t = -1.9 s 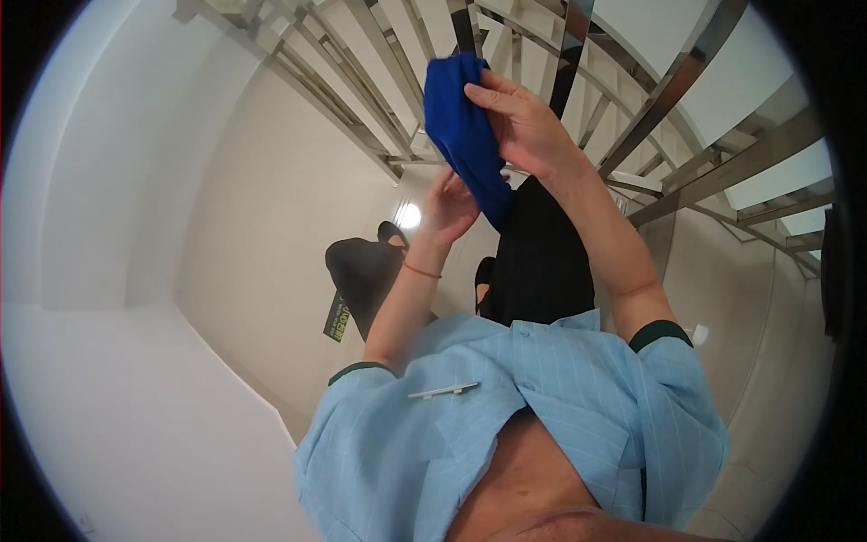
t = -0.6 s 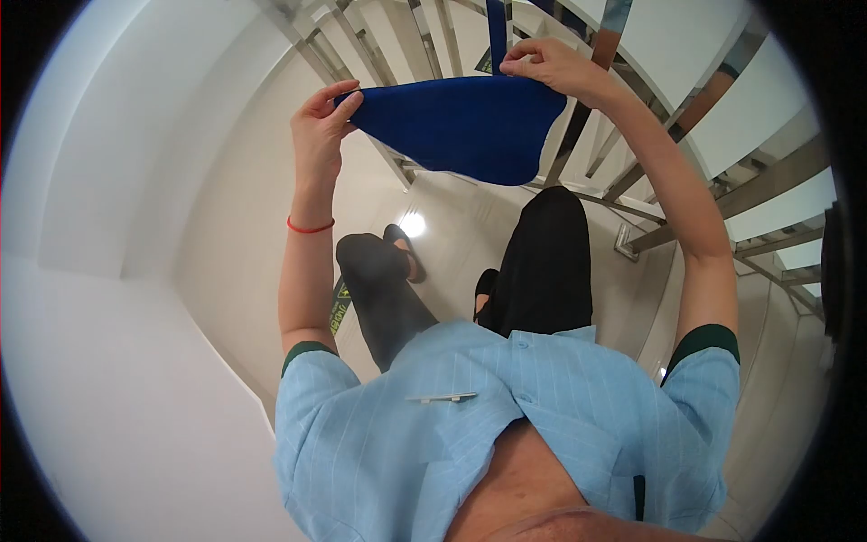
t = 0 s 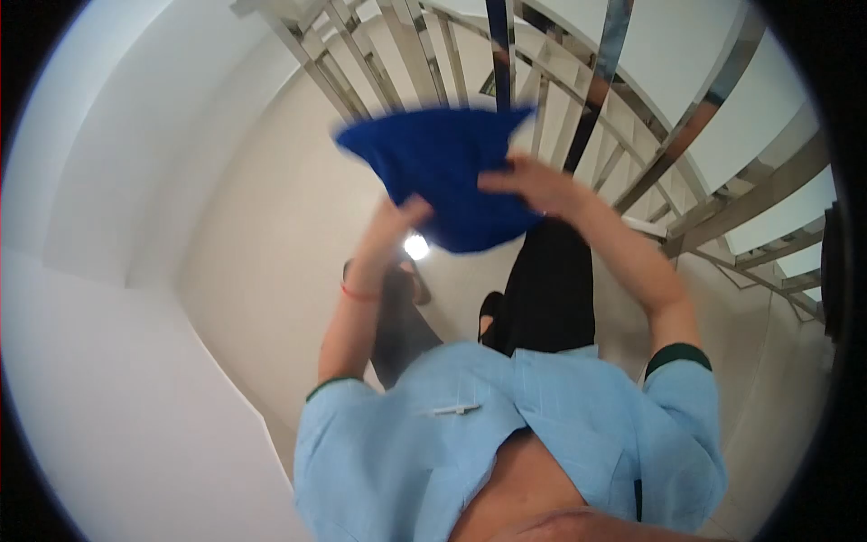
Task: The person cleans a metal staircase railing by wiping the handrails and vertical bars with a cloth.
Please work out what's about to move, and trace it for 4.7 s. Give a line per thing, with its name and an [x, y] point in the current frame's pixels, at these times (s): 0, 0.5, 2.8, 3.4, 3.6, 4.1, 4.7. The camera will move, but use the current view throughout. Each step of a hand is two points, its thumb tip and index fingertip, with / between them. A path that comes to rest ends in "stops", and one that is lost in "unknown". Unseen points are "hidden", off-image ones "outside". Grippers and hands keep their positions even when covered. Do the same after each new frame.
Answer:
blue cleaning cloth: [447, 169] [460, 217] hidden [436, 7] outside [518, 120] [496, 197]
left hand: [406, 177]/[405, 153] [405, 194]/[403, 185] unknown
right hand: [487, 160]/[472, 155] [505, 185]/[518, 171] unknown

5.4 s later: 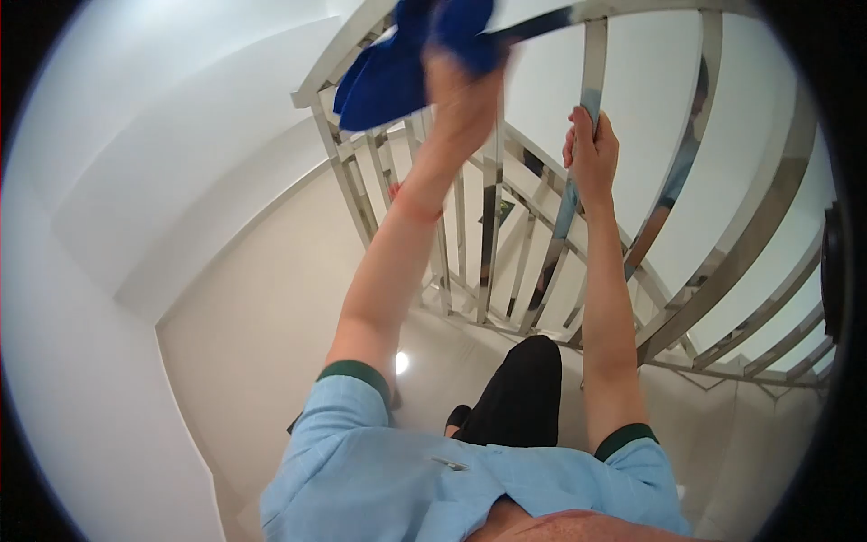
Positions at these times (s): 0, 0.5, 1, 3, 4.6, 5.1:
blue cleaning cloth: [406, 61] [409, 85] [342, 130] [779, 258] hidden hidden
left hand: [490, 59]/[470, 32] [440, 59]/[435, 55] [356, 97]/[357, 111] [558, 11]/[530, 14] unknown
right hand: [578, 108]/[571, 124] [574, 104]/[566, 117] [574, 105]/[566, 119] [766, 158]/[814, 165] unknown

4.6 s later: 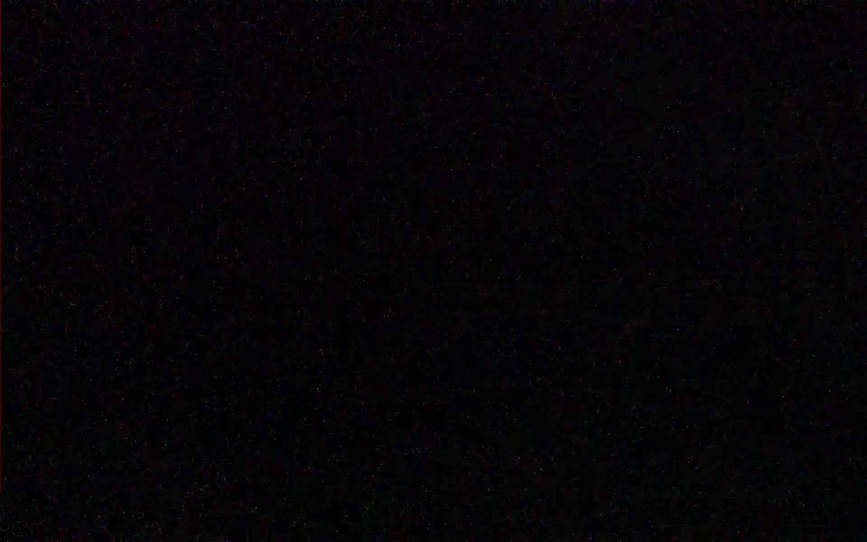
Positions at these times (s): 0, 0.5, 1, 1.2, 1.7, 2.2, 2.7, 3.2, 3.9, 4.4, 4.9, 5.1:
blue cleaning cloth: hidden hidden [554, 142] [480, 77] [325, 203] [362, 224] [354, 243] [360, 219] [455, 215] [418, 200] [559, 259] [560, 239]

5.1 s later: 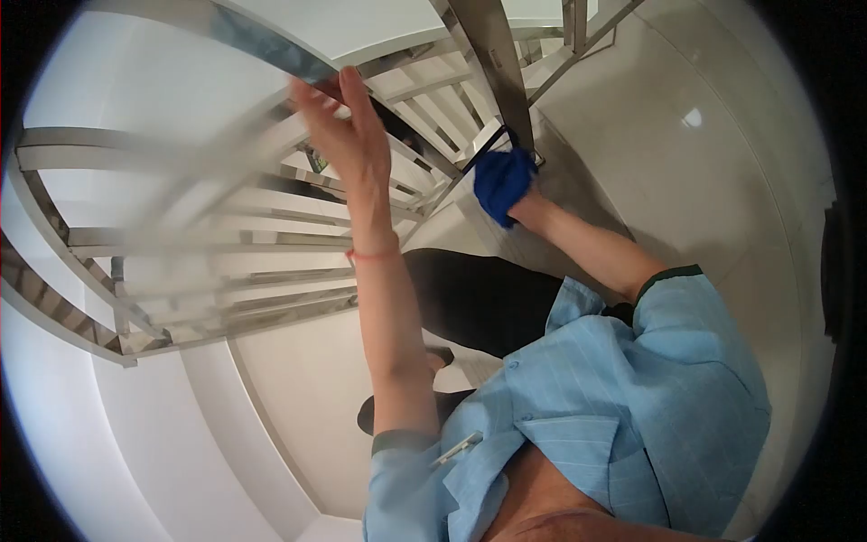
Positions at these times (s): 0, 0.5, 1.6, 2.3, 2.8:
blue cleaning cloth: [503, 183] [480, 207] outside outside outside
left hand: [355, 79]/[321, 69] [345, 75]/[356, 71] [318, 80]/[343, 81] [322, 81]/[343, 85] [329, 84]/[350, 85]
right hand: [502, 159]/[497, 154] [493, 166]/[473, 173] unknown

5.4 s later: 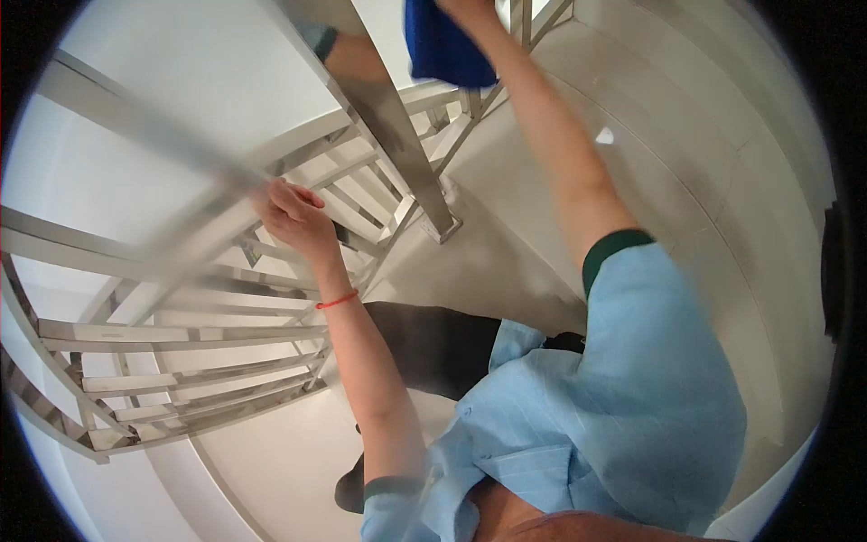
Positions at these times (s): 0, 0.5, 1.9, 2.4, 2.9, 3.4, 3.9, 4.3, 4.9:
blue cleaning cloth: [444, 47] [532, 96] [274, 407] [94, 411] [119, 468] [140, 447] [219, 419] [288, 394] [307, 388]
left hand: [269, 181]/[284, 186] [262, 178]/[275, 175] [239, 432]/[235, 420] [94, 411]/[84, 411] [106, 469]/[105, 489] [128, 445]/[124, 469] [216, 416]/[204, 436] [290, 392]/[279, 409] [290, 383]/[294, 379]
right hand: outside [549, 63]/[525, 51] [197, 405]/[151, 386] [101, 373]/[116, 367] [106, 371]/[119, 367] [111, 370]/[123, 360] [114, 369]/[123, 353] [119, 382]/[122, 359] [119, 366]/[126, 358]

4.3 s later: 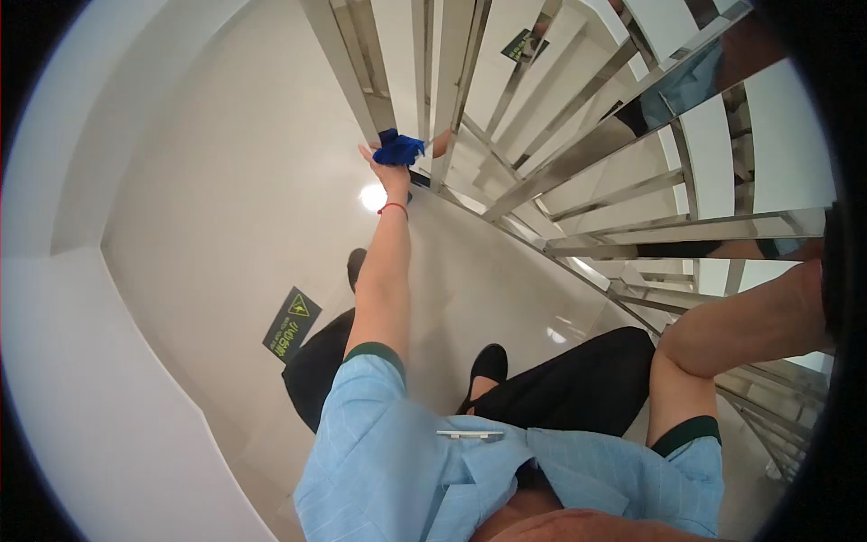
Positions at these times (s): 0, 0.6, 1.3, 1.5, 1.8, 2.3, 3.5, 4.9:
blue cleaning cloth: [398, 149] [452, 206] [408, 317] [416, 283] [341, 160] hidden hidden hidden
left hand: [401, 151]/[366, 138] [458, 181]/[456, 180] [404, 258]/[409, 254] [398, 253]/[399, 239] [335, 156]/[336, 138] unknown

